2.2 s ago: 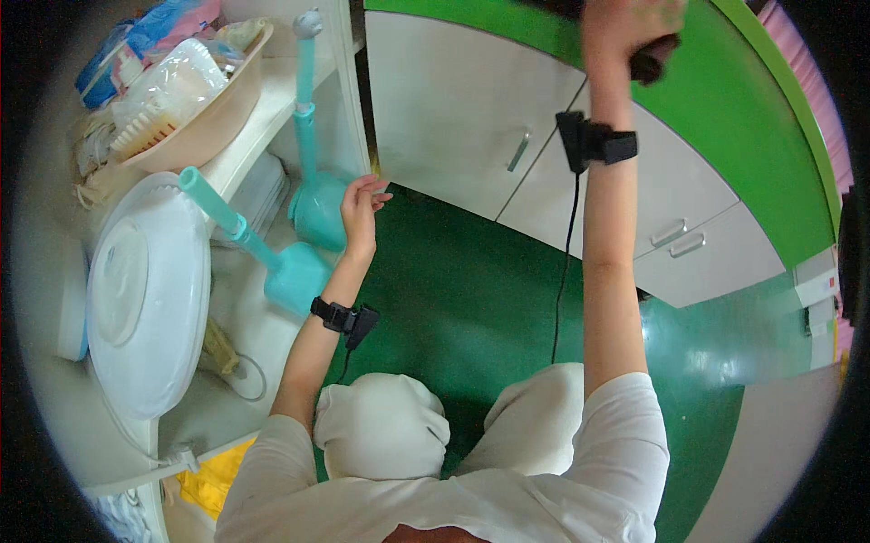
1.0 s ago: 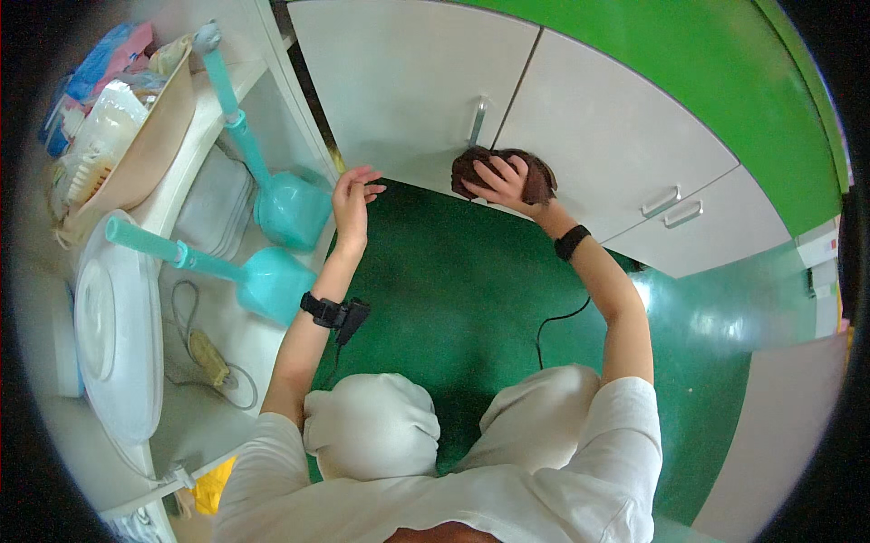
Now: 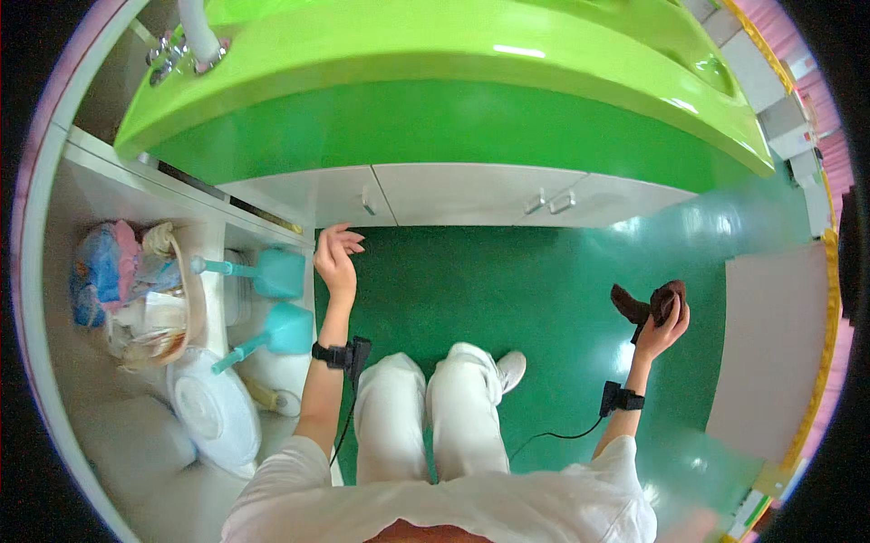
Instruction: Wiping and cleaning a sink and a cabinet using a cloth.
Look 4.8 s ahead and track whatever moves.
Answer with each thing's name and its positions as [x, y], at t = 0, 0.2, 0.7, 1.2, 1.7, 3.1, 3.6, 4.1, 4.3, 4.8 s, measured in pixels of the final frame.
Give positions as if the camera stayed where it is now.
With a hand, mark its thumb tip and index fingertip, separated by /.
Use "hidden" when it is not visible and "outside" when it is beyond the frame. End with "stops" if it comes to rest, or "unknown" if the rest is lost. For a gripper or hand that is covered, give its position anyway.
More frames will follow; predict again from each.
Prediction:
dark brown cloth: [655, 307] [683, 350] [777, 388] [672, 119] [582, 67] [720, 91] [738, 159] [718, 130] [704, 96] [708, 120]
left hand: [330, 234]/[346, 224] [290, 234]/[308, 229] [114, 92]/[151, 95] [232, 9]/[265, 23] [388, 11]/[401, 27] [665, 99]/[654, 95] [631, 82]/[620, 74] [618, 101]/[608, 87] [626, 99]/[616, 84] [621, 99]/[608, 83]
right hand: [658, 312]/[677, 295] [686, 356]/[710, 341] [794, 373]/[814, 347] [671, 97]/[693, 71] [533, 75]/[547, 18] [722, 91]/[718, 65] [740, 173]/[741, 133] [705, 127]/[697, 91] [698, 88]/[689, 65] [702, 99]/[692, 85]

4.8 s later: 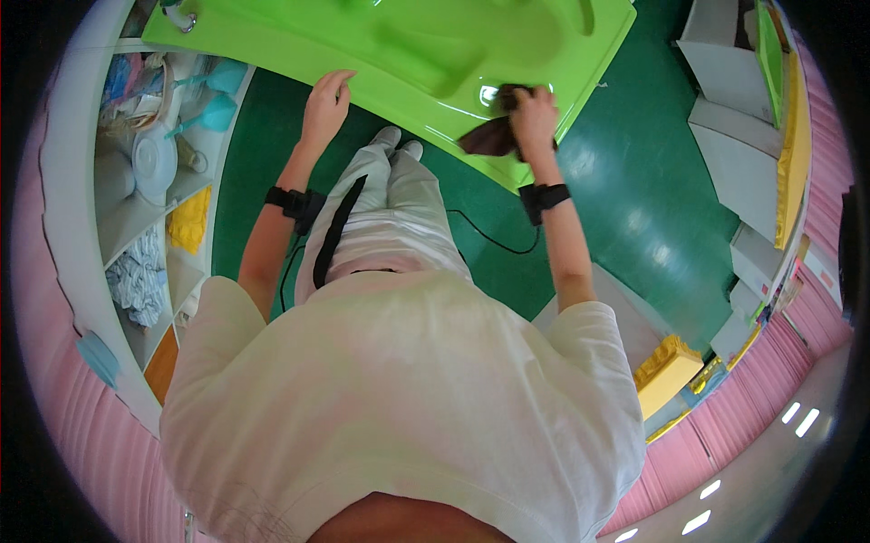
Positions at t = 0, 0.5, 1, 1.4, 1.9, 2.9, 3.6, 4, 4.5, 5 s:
dark brown cloth: [506, 124] [472, 122] [523, 78] [504, 83] [562, 85] [523, 127] [360, 62] [421, 94] [245, 38] [452, 169]
right hand: [518, 108]/[517, 94] [468, 107]/[479, 82] [522, 63]/[526, 43] [512, 82]/[513, 56] [576, 86]/[591, 68] [511, 131]/[539, 119] [355, 76]/[372, 51] [411, 99]/[440, 93] [233, 52]/[233, 20] [470, 181]/[478, 191]

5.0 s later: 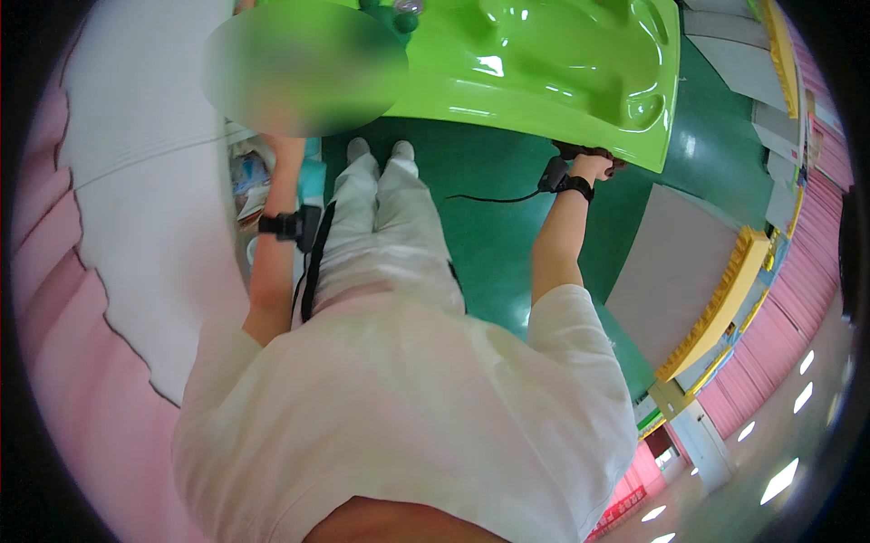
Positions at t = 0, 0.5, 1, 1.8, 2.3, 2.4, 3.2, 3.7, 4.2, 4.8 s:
dark brown cloth: [589, 155] [452, 132] [482, 131] [287, 129] [283, 97] [279, 107] [274, 100] [471, 59] [354, 86] [329, 24]
left hand: [281, 94]/[281, 72] [268, 112]/[268, 92] [269, 134]/[266, 116] [278, 163]/[272, 159] [290, 136]/[296, 125] [290, 137]/[298, 128] [276, 124]/[297, 127] [312, 102]/[305, 94] [335, 96]/[310, 95] [346, 85]/[325, 78]
right hand: [610, 161]/[612, 164] [497, 116]/[474, 96] [509, 113]/[487, 103] [296, 103]/[276, 112] [282, 104]/[268, 79] [262, 124]/[244, 103] [278, 107]/[261, 83] [477, 33]/[467, 23] [335, 72]/[325, 64] [343, 40]/[302, 16]

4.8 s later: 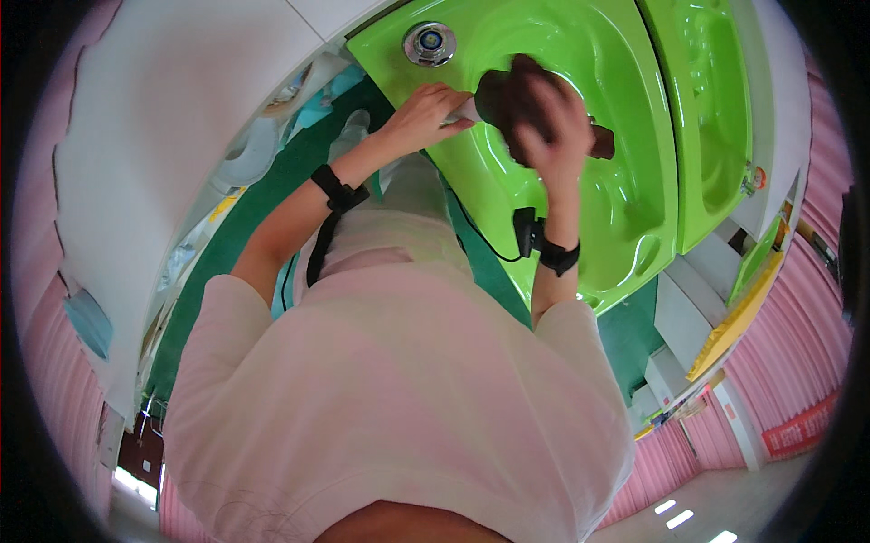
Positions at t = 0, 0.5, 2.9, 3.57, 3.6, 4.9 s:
dark brown cloth: [530, 106] [536, 79] [457, 156] [458, 137] [459, 135] [440, 75]
left hand: [465, 124]/[461, 101] [470, 124]/[467, 99] [406, 95]/[420, 81] [456, 114]/[431, 106] [457, 113]/[432, 106] [470, 146]/[455, 111]
right hand: [518, 121]/[531, 81] [529, 78]/[551, 39] [458, 166]/[469, 141] [476, 94]/[464, 84] [474, 94]/[464, 84] [449, 100]/[428, 78]

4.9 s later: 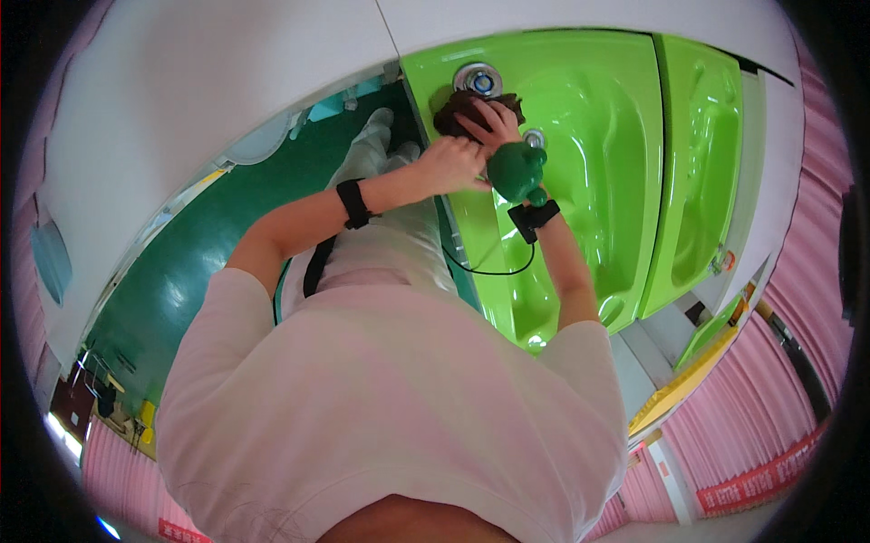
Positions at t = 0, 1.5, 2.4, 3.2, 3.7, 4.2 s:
dark brown cloth: [473, 114] [525, 73] [513, 102] [531, 87] [533, 70] [528, 68]
left hand: [483, 189]/[478, 153] [485, 193]/[485, 169] [484, 196]/[490, 169] [485, 193]/[486, 168] [481, 192]/[483, 166] [497, 118]/[508, 97]
right hand: [474, 140]/[462, 114] [528, 74]/[515, 45] [512, 117]/[511, 92] [533, 103]/[537, 78] [532, 65]/[534, 42] [513, 59]/[519, 40]

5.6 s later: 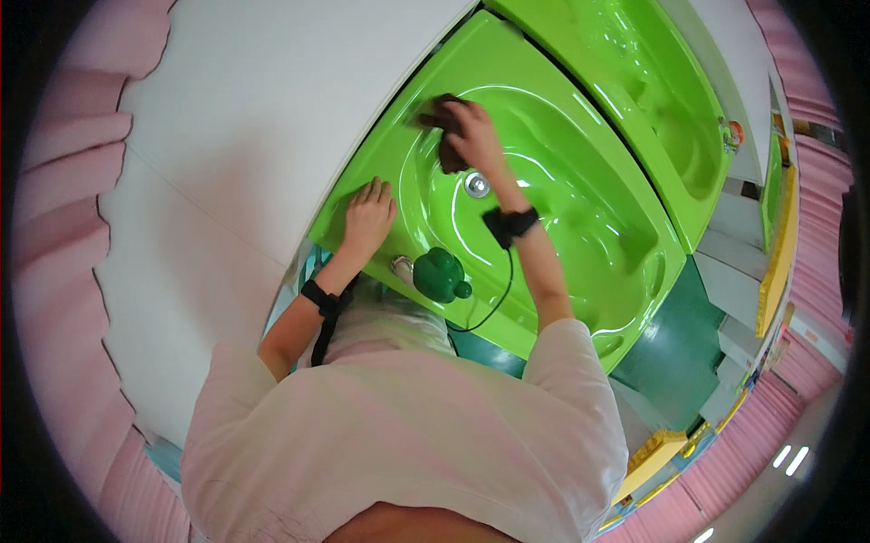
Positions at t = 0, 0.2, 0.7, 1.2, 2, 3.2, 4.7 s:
dark brown cloth: [450, 129] [604, 121] [472, 88] [491, 67] [482, 70] [502, 129] [458, 144]
right hand: [451, 133]/[448, 104] [610, 113]/[622, 83] [436, 95]/[428, 72] [463, 65]/[465, 43] [438, 66]/[436, 46] [529, 112]/[537, 124] [464, 131]/[483, 120]

